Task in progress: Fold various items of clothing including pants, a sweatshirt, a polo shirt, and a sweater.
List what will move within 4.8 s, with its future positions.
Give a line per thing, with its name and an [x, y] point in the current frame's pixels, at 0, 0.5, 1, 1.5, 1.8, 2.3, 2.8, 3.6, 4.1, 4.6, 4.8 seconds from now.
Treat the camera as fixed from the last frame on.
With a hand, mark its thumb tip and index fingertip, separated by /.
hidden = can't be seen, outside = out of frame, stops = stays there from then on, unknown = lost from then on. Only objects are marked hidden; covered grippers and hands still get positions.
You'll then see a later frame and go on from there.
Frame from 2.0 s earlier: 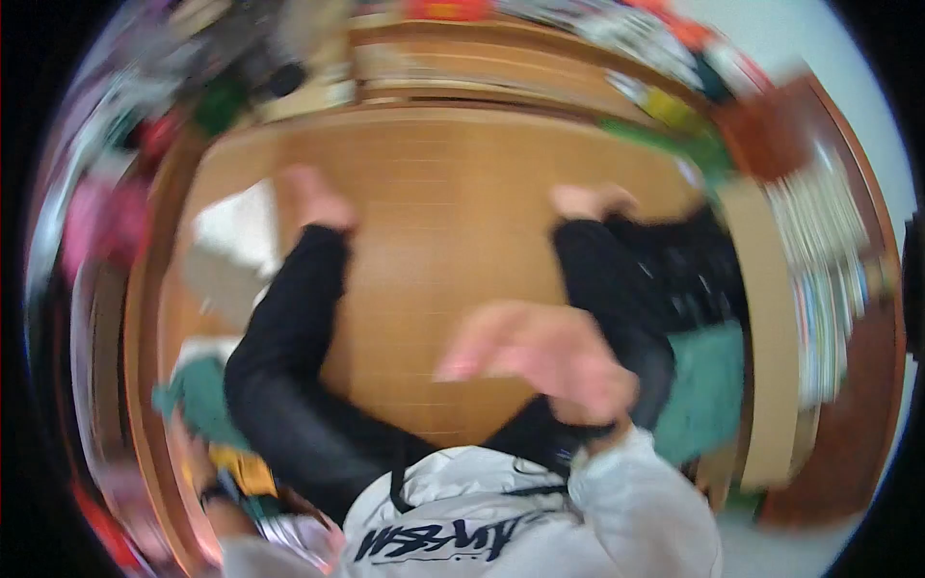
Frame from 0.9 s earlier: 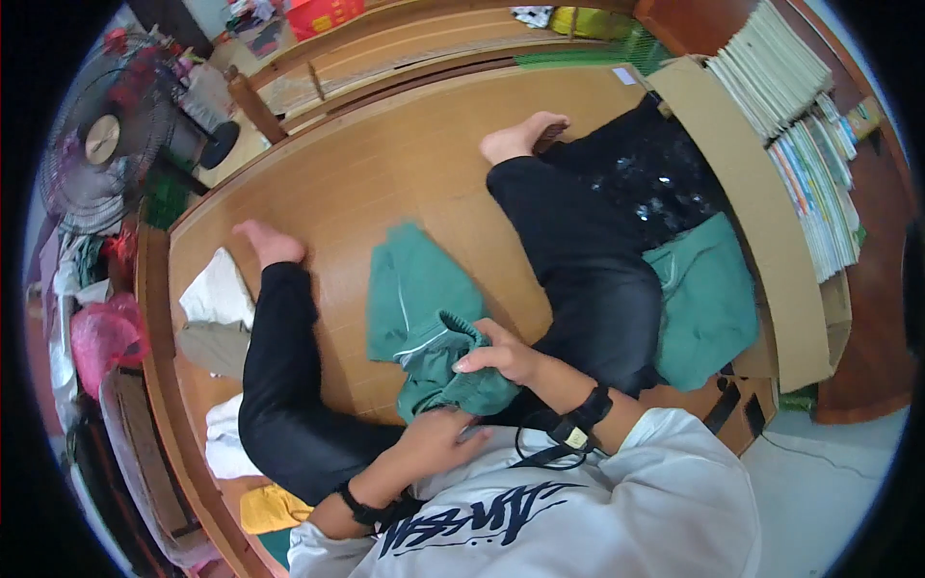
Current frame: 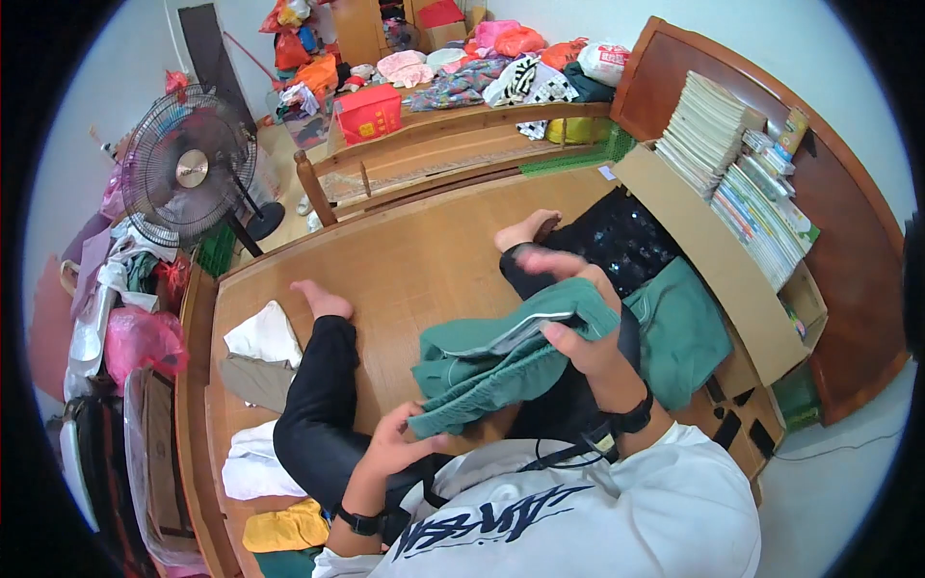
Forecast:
green track pants with white piping: [499, 358] [471, 408] [459, 402] [465, 410] [467, 413] [470, 412] [483, 402] [475, 396] stops
folded green sweatshirt: [679, 329] [679, 329] [677, 328] [660, 327] [655, 335] [654, 343] [657, 324] stops
folded black sequined garment: [619, 241] [619, 241] [619, 241] [619, 241] [619, 241] [619, 241] [616, 254] [596, 265] [602, 260] [609, 247] [617, 249]
left hand: [443, 442]/[427, 427] [323, 422]/[299, 403] [372, 389]/[353, 365] [389, 403]/[371, 385] [390, 409]/[372, 394] [389, 409]/[377, 398] [412, 422]/[386, 411] [408, 431]/[384, 423] [415, 437]/[390, 430] [413, 437]/[388, 432] [424, 433]/[400, 425]
right hand: [546, 329]/[559, 296] [527, 400]/[536, 350] [677, 318]/[701, 295] [672, 301]/[680, 309] [666, 310]/[670, 316] [663, 319]/[670, 314] [616, 249]/[633, 218] [615, 237]/[635, 228] [602, 246]/[626, 219] [621, 261]/[633, 235] [581, 324]/[575, 289]

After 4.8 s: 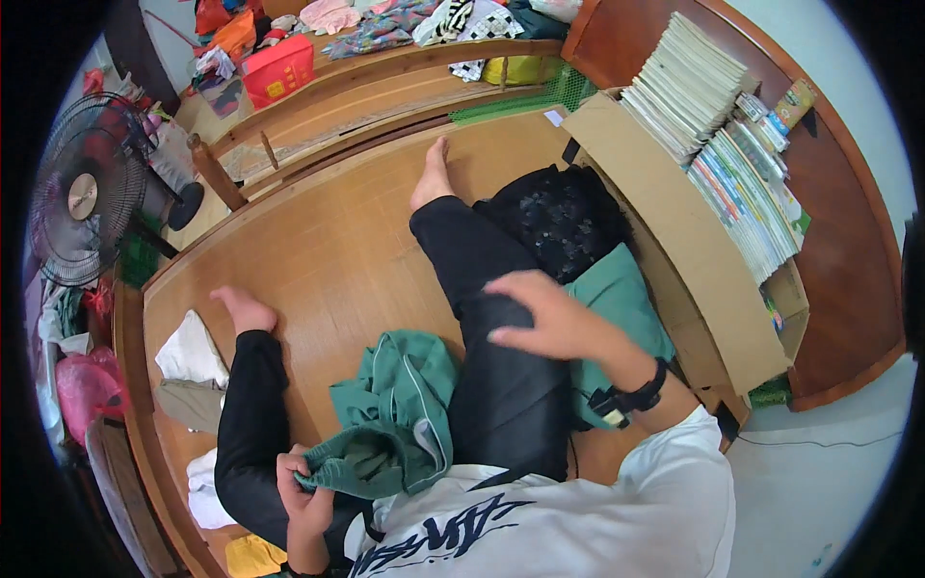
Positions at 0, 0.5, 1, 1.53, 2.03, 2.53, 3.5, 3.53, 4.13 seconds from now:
green track pants with white piping: [387, 419] [384, 431] [390, 427] [393, 425] [399, 417] [333, 457] [271, 491] [277, 503] [473, 565]
left hand: [333, 475]/[306, 472] [326, 490]/[301, 489] [331, 486]/[305, 486] [333, 485]/[305, 483] [344, 466]/[320, 457] [266, 462]/[243, 460] unknown
right hand: [504, 338]/[498, 289] [565, 335]/[568, 352] [580, 311]/[571, 328] [589, 279]/[625, 243] [477, 379]/[476, 333] [392, 441]/[383, 401] [689, 57]/[635, 1] [718, 46]/outside [695, 369]/[617, 137]

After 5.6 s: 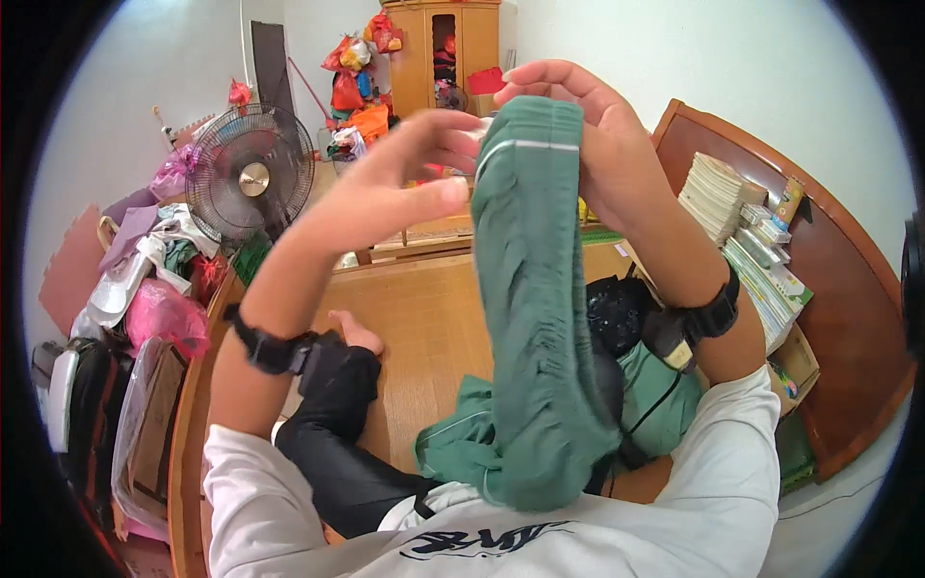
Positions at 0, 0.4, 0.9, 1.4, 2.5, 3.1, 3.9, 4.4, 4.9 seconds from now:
green track pants with white piping: [532, 332] [475, 288] [459, 230] [424, 234] [465, 458] [437, 327] [434, 329] [439, 324] [446, 332]
left hand: [469, 185]/[477, 124] [440, 94]/[455, 102] [318, 19]/[312, 29] unknown
right hand: [539, 102]/[516, 77] [559, 281]/[521, 248] [564, 160]/[553, 152] outside [542, 431]/[550, 428] [500, 287]/[510, 269] [502, 379]/[491, 380] [524, 380]/[518, 388] [519, 413]/[520, 423]

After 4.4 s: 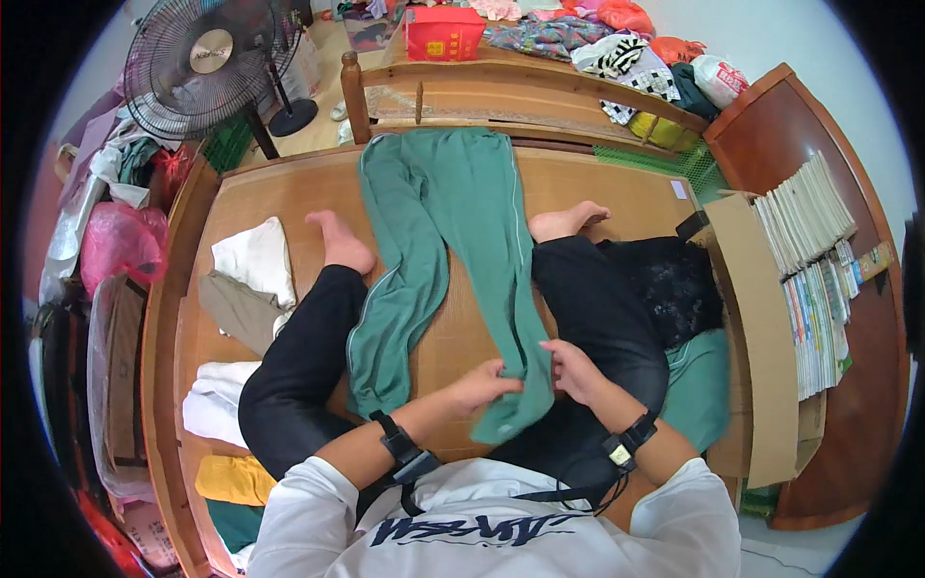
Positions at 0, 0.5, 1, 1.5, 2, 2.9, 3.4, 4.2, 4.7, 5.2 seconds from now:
green track pants with white piping: [448, 246] [454, 251] [449, 256] [452, 262] [467, 265] [543, 328] [539, 388] [466, 251] [466, 259] [452, 267]
left hand: [527, 378]/[530, 375] [529, 422]/[509, 421] [528, 466]/[508, 457] [526, 460]/[517, 456] [520, 446]/[549, 430] [557, 495]/[598, 488] [563, 575]/[606, 564] [446, 247]/[441, 246] [473, 219]/[457, 190] [385, 351]/[361, 332]
right hand: [547, 344]/[535, 346] [526, 365]/[524, 375] [501, 393]/[518, 391] [539, 401]/[524, 404] [584, 408]/[554, 409] [708, 410]/[677, 386] [726, 457]/[703, 445] [522, 246]/[514, 257] [526, 195]/[508, 200] [408, 351]/[412, 355]

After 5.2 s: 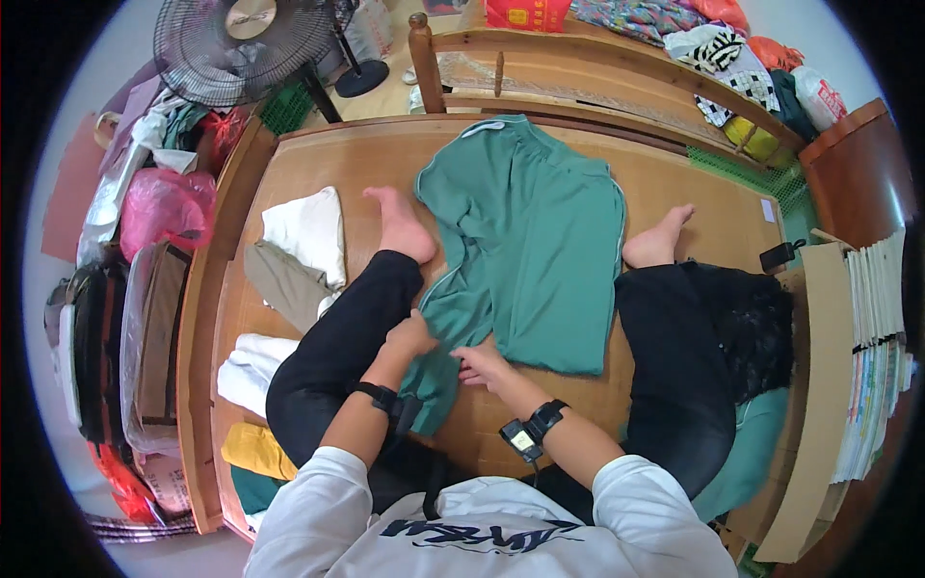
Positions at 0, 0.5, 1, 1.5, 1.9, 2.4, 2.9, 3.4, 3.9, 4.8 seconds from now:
green track pants with white piping: [520, 260] [515, 248] [498, 269] [472, 310] [463, 328] [416, 394] [395, 421] [502, 296] [533, 253] [523, 267]
left hand: [436, 342]/[414, 317] [436, 380]/[415, 363] [375, 468]/[403, 427] [280, 532]/[295, 484] [293, 524]/[320, 497] [317, 574]/[338, 576] [287, 505]/[321, 492] [394, 314]/[446, 304] [480, 149]/[509, 159] [496, 349]/[498, 315]
right hand: [460, 346]/[465, 349] [549, 307]/[565, 280] [586, 312]/[595, 285] [570, 305]/[592, 282] [469, 394]/[441, 404] [500, 484]/[438, 467] [483, 574]/[425, 545] [636, 233]/[602, 230] [592, 263]/[573, 258] [552, 308]/[567, 281]

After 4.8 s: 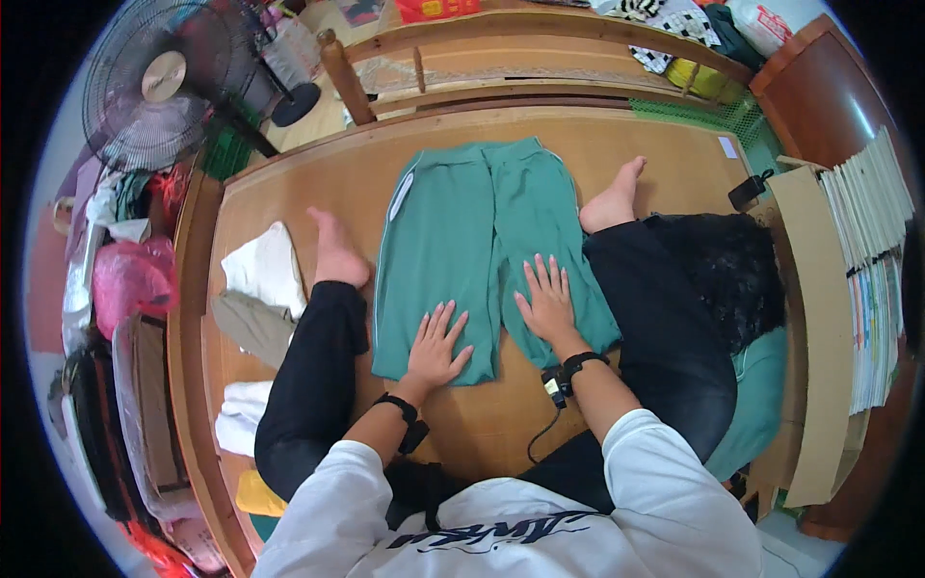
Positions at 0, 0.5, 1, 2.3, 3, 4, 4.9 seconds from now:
green track pants with white piping: [480, 260] [468, 283] [470, 284] [496, 294] [496, 303] [502, 336] [500, 327]
left hand: [470, 349]/[465, 315] [449, 379]/[434, 345] [402, 374]/[398, 372] [421, 228]/[397, 230] [460, 141]/[446, 141] [452, 441]/[442, 438] [450, 258]/[428, 261]
right hand: [519, 296]/[528, 265] [476, 333]/[486, 301] [441, 343]/[447, 323] [458, 433]/[480, 422] [539, 410]/[553, 408] [558, 400]/[572, 401] [520, 216]/[533, 204]

